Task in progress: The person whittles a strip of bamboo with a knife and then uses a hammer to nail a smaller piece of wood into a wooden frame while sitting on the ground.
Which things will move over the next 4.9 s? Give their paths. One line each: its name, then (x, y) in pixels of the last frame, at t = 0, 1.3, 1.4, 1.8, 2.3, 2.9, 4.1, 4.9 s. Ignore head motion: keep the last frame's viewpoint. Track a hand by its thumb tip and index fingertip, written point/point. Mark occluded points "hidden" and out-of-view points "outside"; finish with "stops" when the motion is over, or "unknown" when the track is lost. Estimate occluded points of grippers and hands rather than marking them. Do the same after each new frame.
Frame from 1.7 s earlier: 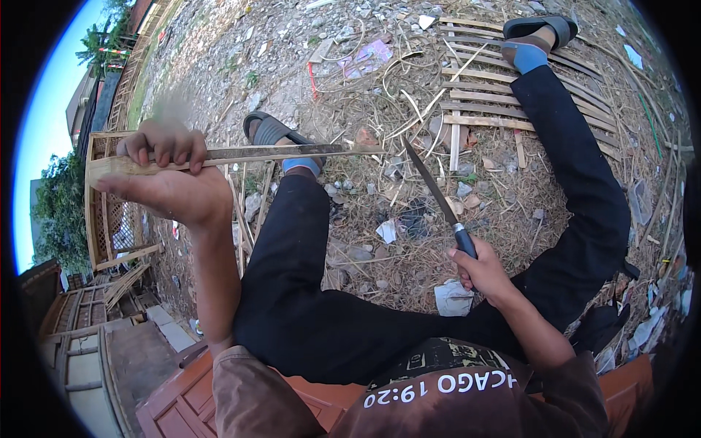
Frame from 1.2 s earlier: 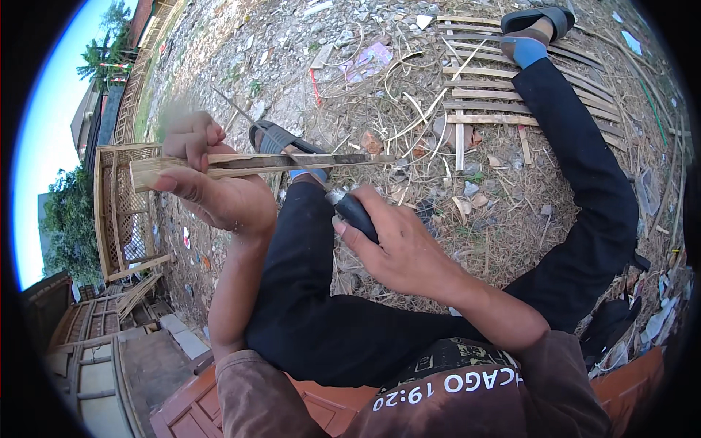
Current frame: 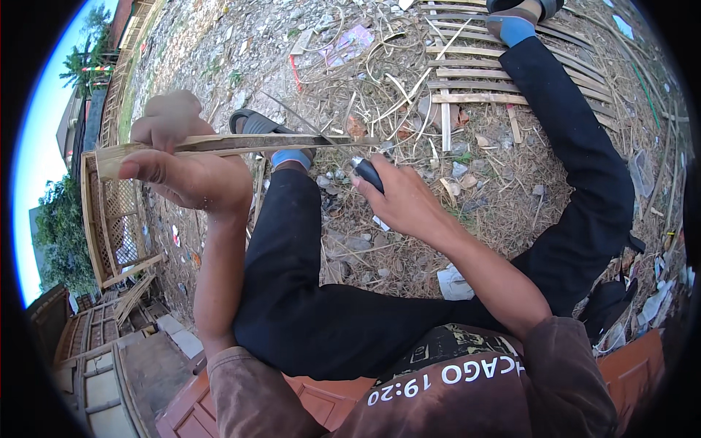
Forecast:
long bamboo strip: (239, 143) (232, 140) (235, 142) (237, 143) (255, 138) (267, 137) (247, 151) (256, 146)
black-handled knife: (330, 141) (300, 145) (276, 149) (293, 142) (305, 144) (360, 140) (299, 144) (315, 148)
left hand: (118, 177)/(173, 138) (112, 157)/(169, 111) (112, 157)/(170, 102) (104, 163)/(159, 112) (102, 160)/(165, 116) (134, 132)/(188, 135) (127, 144)/(168, 150) (128, 133)/(170, 141)
right hand: (363, 183)/(378, 182) (324, 200)/(338, 191) (310, 204)/(325, 192) (330, 193)/(343, 182) (337, 196)/(349, 193) (375, 173)/(388, 174) (343, 188)/(359, 189) (361, 185)/(371, 187)

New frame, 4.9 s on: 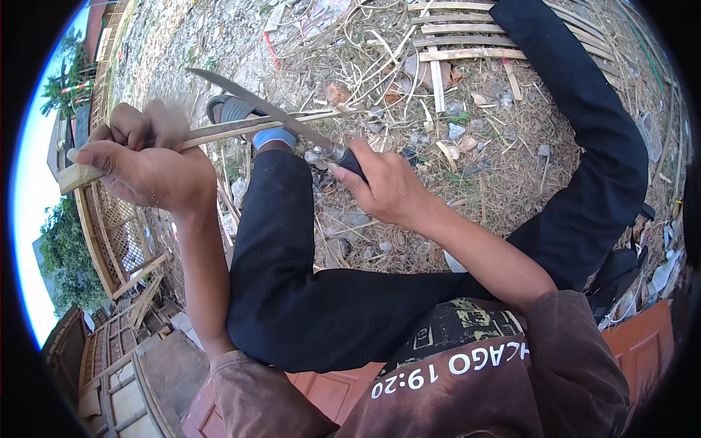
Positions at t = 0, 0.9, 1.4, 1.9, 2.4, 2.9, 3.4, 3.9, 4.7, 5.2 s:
long bamboo strip: (215, 132) (229, 136) (232, 139) (238, 134) (234, 142) (219, 146) (215, 158) (219, 162) stops
black-handled knife: (294, 124) (314, 117) (306, 118) (343, 114) (347, 118) (328, 116) (335, 135) (343, 140) (301, 169) (348, 135)
left hand: (75, 155)/(126, 147) (75, 169)/(123, 144) (79, 199)/(126, 160) (72, 191)/(121, 162) (77, 183)/(123, 155) (45, 239)/(88, 212) (63, 210)/(108, 192) (44, 242)/(80, 219) (51, 215)/(93, 199) (50, 207)/(92, 191)
right hand: (347, 158)/(360, 158) (343, 141)/(362, 149) (341, 141)/(361, 148) (362, 138)/(376, 144) (362, 139)/(374, 147) (349, 152)/(366, 151) (360, 174)/(373, 173) (367, 179)/(380, 179) (353, 197)/(365, 190) (365, 177)/(377, 173)

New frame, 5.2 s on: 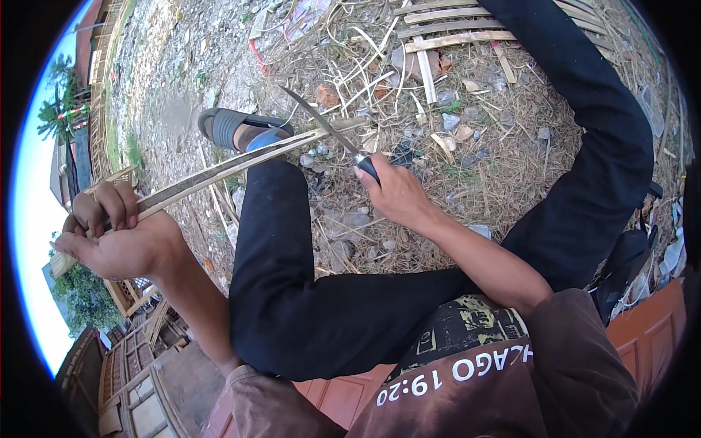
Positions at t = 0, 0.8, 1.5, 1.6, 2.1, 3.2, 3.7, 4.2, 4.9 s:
black-handled knife: (336, 135) (339, 130) (337, 128) (337, 127) (317, 132) (348, 128) (342, 131) (287, 169) (284, 161)
left hand: (50, 246)/(86, 226) (53, 242)/(90, 221) (52, 239)/(88, 222) (58, 242)/(93, 226) (52, 239)/(92, 224) (48, 235)/(89, 218) (51, 238)/(86, 221) (54, 236)/(90, 222) (55, 228)/(94, 219)
right hand: (357, 176)/(370, 170) (356, 177)/(369, 178) (358, 173)/(371, 171) (360, 166)/(373, 173) (352, 176)/(364, 172) (363, 151)/(369, 171) (364, 160)/(377, 167) (343, 185)/(355, 181) (348, 183)/(360, 180)

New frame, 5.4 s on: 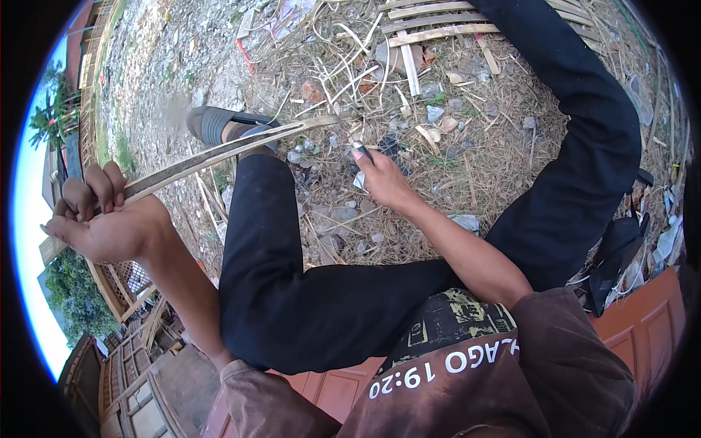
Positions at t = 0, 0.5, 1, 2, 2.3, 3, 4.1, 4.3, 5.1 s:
long bamboo strip: (197, 163) (203, 158) (200, 130) (198, 153) (199, 146) stops
black-handled knife: (344, 126) (346, 121) (356, 121) (346, 129) (338, 119) (340, 131) (358, 133) (332, 136) (333, 139)
left hand: (46, 227)/(88, 216) (51, 218)/(92, 206) (69, 155)/(131, 120) (90, 170)/(133, 186) (89, 158)/(132, 177) (90, 153)/(127, 173) (93, 140)/(125, 162) (98, 144)/(131, 164) (94, 150)/(127, 168)
right hand: (355, 155)/(359, 170) (362, 151)/(369, 163) (377, 133)/(380, 157) (362, 148)/(372, 149) (357, 145)/(366, 156) (356, 156)/(366, 154) (377, 156)/(388, 157) (365, 172)/(377, 169) (362, 168)/(378, 173)

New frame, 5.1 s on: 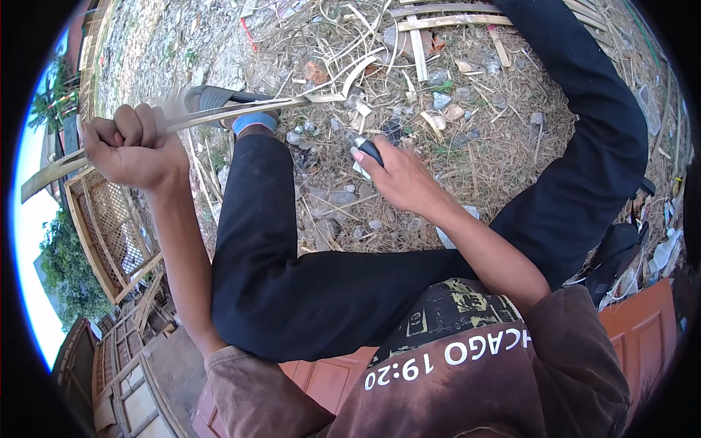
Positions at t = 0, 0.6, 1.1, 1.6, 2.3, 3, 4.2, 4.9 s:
long bamboo strip: (193, 119) (206, 142) (208, 137) (203, 129) (204, 140) (204, 145) (202, 147) (204, 139)
black-handled knife: (333, 120) (298, 114) (316, 103) (355, 106) (320, 128) (295, 123) (316, 115) (344, 114)
left hand: (83, 126)/(116, 144) (98, 195)/(131, 199) (100, 194)/(132, 195) (87, 169)/(123, 179) (86, 150)/(129, 188) (74, 171)/(126, 199) (78, 158)/(129, 191) (76, 156)/(125, 186)
right hand: (362, 151)/(378, 158) (331, 141)/(348, 141) (352, 125)/(369, 127) (373, 125)/(388, 128) (331, 157)/(346, 154) (321, 161)/(339, 156) (341, 151)/(356, 148) (357, 140)/(368, 140)

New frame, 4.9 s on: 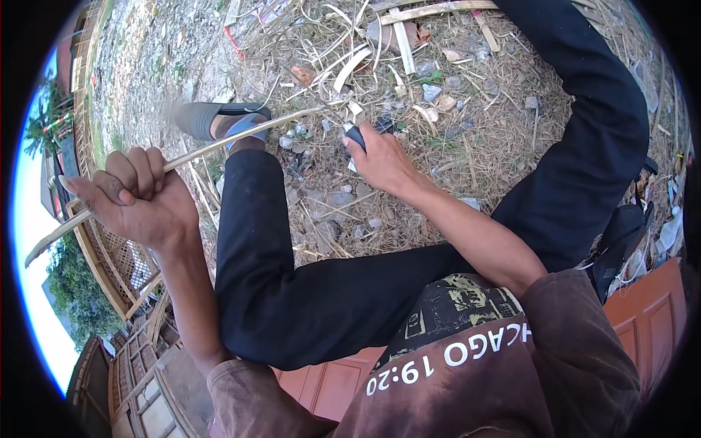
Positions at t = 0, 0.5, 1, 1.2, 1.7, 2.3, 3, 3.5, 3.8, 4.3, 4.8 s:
black-handled knife: (334, 115) (307, 124) (349, 112) (359, 121) (365, 120) (361, 106) (334, 119) (289, 116) (275, 118) (330, 110) (299, 98)
right hand: (349, 140)/(361, 139) (349, 153)/(363, 148) (374, 154)/(386, 149) (375, 144)/(387, 144) (385, 147)/(397, 149) (378, 137)/(394, 148) (359, 149)/(367, 145) (327, 147)/(341, 140) (321, 150)/(334, 138) (337, 135)/(350, 132) (340, 128)/(350, 125)

